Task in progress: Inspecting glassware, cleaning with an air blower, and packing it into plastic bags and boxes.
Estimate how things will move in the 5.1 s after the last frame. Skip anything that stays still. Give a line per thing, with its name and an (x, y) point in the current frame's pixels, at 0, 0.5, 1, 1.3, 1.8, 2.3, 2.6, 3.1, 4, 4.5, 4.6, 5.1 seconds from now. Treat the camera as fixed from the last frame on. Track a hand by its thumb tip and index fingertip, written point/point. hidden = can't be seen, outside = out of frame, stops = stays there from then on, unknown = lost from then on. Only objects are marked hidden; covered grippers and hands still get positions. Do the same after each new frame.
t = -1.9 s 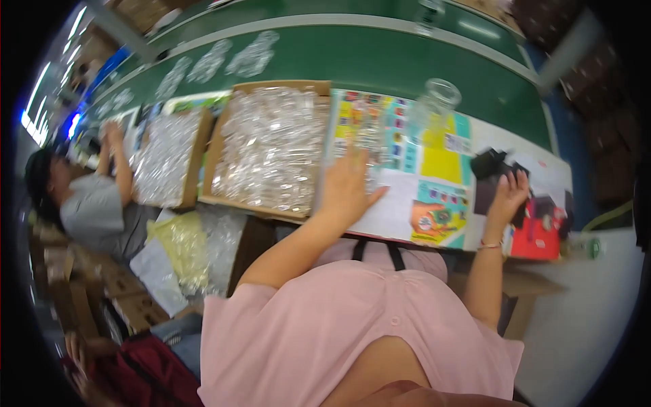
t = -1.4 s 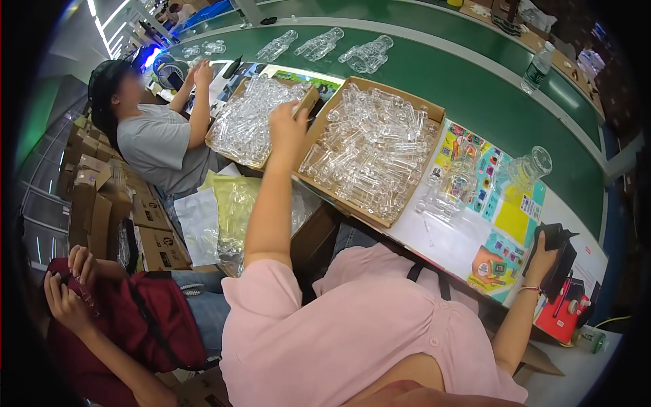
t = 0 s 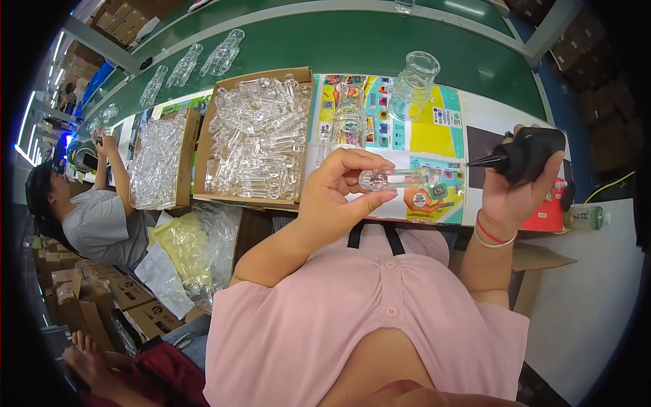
black squeeze bottle with nozzle: (527, 155) (498, 209) (493, 225) (494, 223) (497, 234) (493, 263) (487, 270) (494, 271) (511, 133) (476, 134) (476, 136) (483, 137)
small clear glass arm piece: (397, 179) (409, 178) (412, 182) (412, 186) (407, 198) (393, 222) (394, 230) (393, 229) (393, 205) (386, 181) (387, 182) (414, 188)
left hand: (389, 197)/(378, 166) (390, 207)/(379, 180) (392, 212)/(379, 185) (392, 216)/(383, 187) (387, 220)/(393, 186) (388, 227)/(390, 175) (388, 231)/(389, 184) (387, 234)/(390, 187) (386, 202)/(383, 167) (380, 165)/(388, 153) (383, 165)/(390, 155) (412, 174)/(412, 168)
right hand: (563, 157)/(545, 131) (515, 234)/(507, 170) (494, 255)/(505, 184) (490, 250)/(499, 187) (477, 264)/(503, 205) (475, 304)/(505, 233) (465, 314)/(499, 257) (471, 313)/(505, 255) (528, 148)/(520, 127) (470, 133)/(484, 129) (469, 137)/(484, 132) (469, 189)/(489, 163)

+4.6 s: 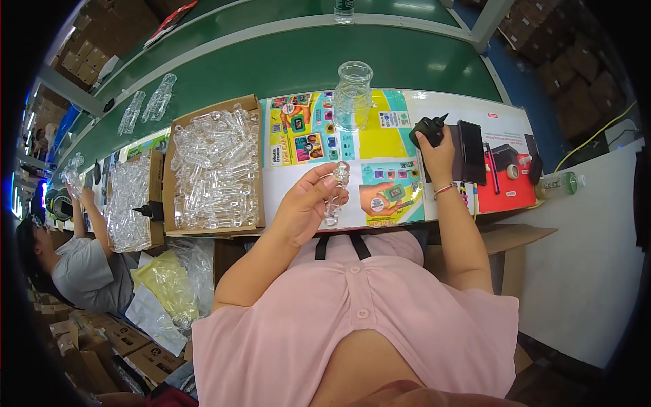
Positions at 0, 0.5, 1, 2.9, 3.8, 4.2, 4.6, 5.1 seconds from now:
clear glass figurine body: (352, 96) (352, 96) (352, 96) (349, 198) (364, 257) (371, 332) (355, 318) (194, 198)
small clear glass arm piece: (337, 193) (365, 194) (412, 184) (381, 237) hidden hidden hidden hidden
left hand: (330, 178)/(337, 167) (360, 181)/(360, 176) (345, 111)/(322, 84) (344, 256)/(348, 188) (341, 287)/(365, 227) (354, 327)/(405, 275) (353, 322)/(401, 265) (310, 181)/(291, 144)
right hand: (420, 134)/(434, 126) (419, 186)/(435, 156) (433, 173)/(425, 154) (378, 169)/(347, 168) (370, 251)/(344, 227) (447, 314)/(365, 313) (431, 263)/(357, 274) (394, 150)/(373, 135)

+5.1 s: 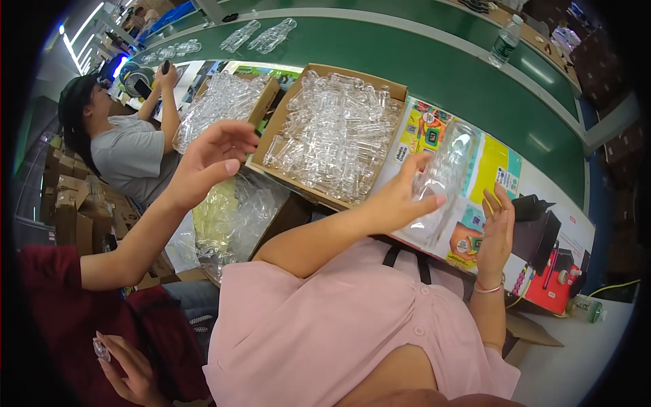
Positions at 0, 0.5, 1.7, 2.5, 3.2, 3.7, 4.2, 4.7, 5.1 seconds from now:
clear glass figurine body: (341, 140) (341, 140) (341, 140) (443, 185) (446, 175) stops
clear glass figurine body: (442, 183) (454, 180) (373, 60) stops
black squeeze bottle with nozzle: (529, 208) (529, 208) (529, 208) (529, 208) (528, 207) (529, 208) (537, 215) (512, 237) (558, 241)
small clear glass arm piece: hidden hidden hidden hidden hidden hidden (369, 101) (421, 194) (446, 213)
left hand: (444, 200)/(434, 156) (446, 206)/(442, 163) (323, 175)/(324, 146) (415, 188)/(426, 163) (322, 104)/(327, 90) (334, 109)/(340, 98) (373, 109)/(369, 97) (414, 192)/(418, 174) (432, 221)/(436, 194)
right hand: (511, 212)/(497, 188) (457, 222)/(458, 203) (469, 239)/(469, 226) (535, 247)/(547, 241) (518, 210)/(530, 206) (519, 207)/(530, 205) (529, 210)/(537, 208) (501, 252)/(521, 229) (560, 263)/(564, 230)

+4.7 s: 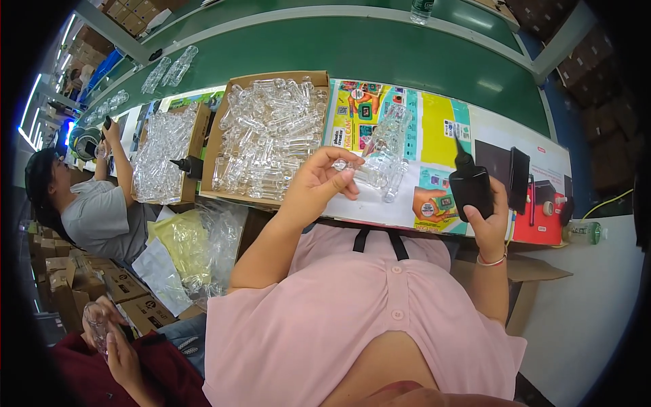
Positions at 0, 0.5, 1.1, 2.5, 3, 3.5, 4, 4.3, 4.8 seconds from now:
black squeeze bottle with nozzle: (471, 188) (520, 178) (538, 168) (502, 180) (499, 181) (497, 193) (486, 221) (488, 221) (491, 232)
small clear glass arm piece: (361, 173) (389, 184) (406, 183) (410, 190) (411, 190) (413, 193) (413, 195) (415, 199) (410, 206)
left hand: (352, 173)/(352, 154) (377, 196)/(372, 169) (394, 205)/(379, 179) (396, 212)/(381, 188) (396, 211)/(383, 187) (397, 215)/(387, 190) (398, 220)/(390, 195) (398, 225)/(390, 199) (396, 225)/(399, 201)
right hand: (468, 206)/(482, 176) (534, 200)/(529, 164) (559, 185)/(545, 166) (538, 176)/(520, 152) (534, 174)/(515, 153) (528, 191)/(507, 169) (506, 241)/(496, 188) (511, 237)/(497, 188) (494, 249)/(499, 202)

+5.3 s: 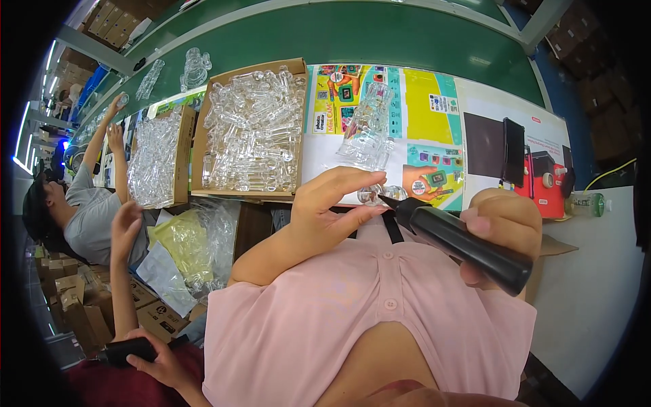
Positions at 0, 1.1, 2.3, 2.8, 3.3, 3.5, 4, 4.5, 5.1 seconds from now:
clear glass figurine body: (367, 126) (367, 126) (367, 126) (367, 126) (367, 126) (367, 126) (367, 126) (379, 128) (353, 152)
black squeeze bottle with nozzle: (465, 244) (447, 275) (475, 137) (498, 124) (485, 121) stops
small clear glass arm piece: (379, 193) (376, 215) (364, 220) (359, 175) (364, 169) (372, 172) (405, 159) (408, 162) (418, 165)
left hand: (378, 210)/(381, 177) (371, 221)/(363, 179) (362, 193)/(379, 172) (352, 159)/(363, 148) (357, 152)/(363, 151) (366, 156)/(369, 159) (342, 137)/(339, 129) (369, 148)/(354, 126) (338, 187)/(319, 111)
right hand: (448, 290)/(475, 221) (447, 284)/(457, 272) (510, 131)/(493, 103) (478, 123)/(481, 113) (499, 127)/(518, 122) (474, 175)/(495, 146) (415, 148)/(410, 128) (426, 132)/(412, 118) (436, 153)/(418, 124)

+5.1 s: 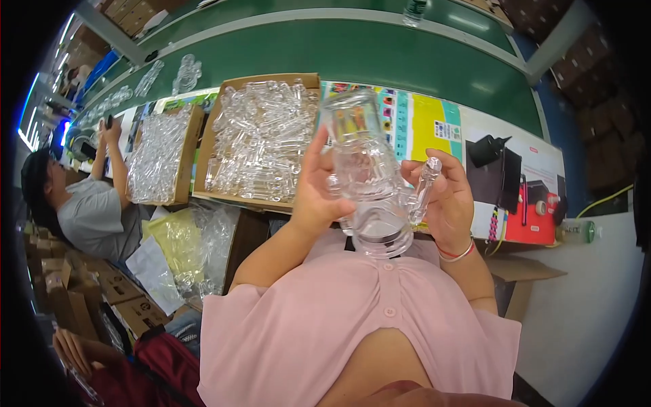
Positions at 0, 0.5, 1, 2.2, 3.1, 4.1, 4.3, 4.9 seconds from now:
clear glass figurine body: (366, 173) (362, 175) (372, 177) (364, 136) (359, 139) stops
small clear glass arm piece: (424, 190) (427, 213) (423, 215) hidden hidden hidden hidden hidden
clear glass figurine body in plastic wrap: hidden hidden hidden hidden hidden (458, 339) (459, 303) (467, 294)
left hand: (351, 205)/(336, 129) (367, 234)/(320, 144) (370, 238)/(336, 153) (366, 173)/(349, 152) (330, 94)/(327, 86) (455, 314)/(452, 302) (477, 301)/(466, 307) (446, 316)/(459, 278)
right hand: (442, 181)/(428, 151) (441, 213)/(435, 176) (428, 220)/(435, 187) (410, 160)/(410, 142) (472, 331)/(479, 329) (466, 339)/(454, 333) (483, 309)/(464, 309) (499, 284)/(493, 270)

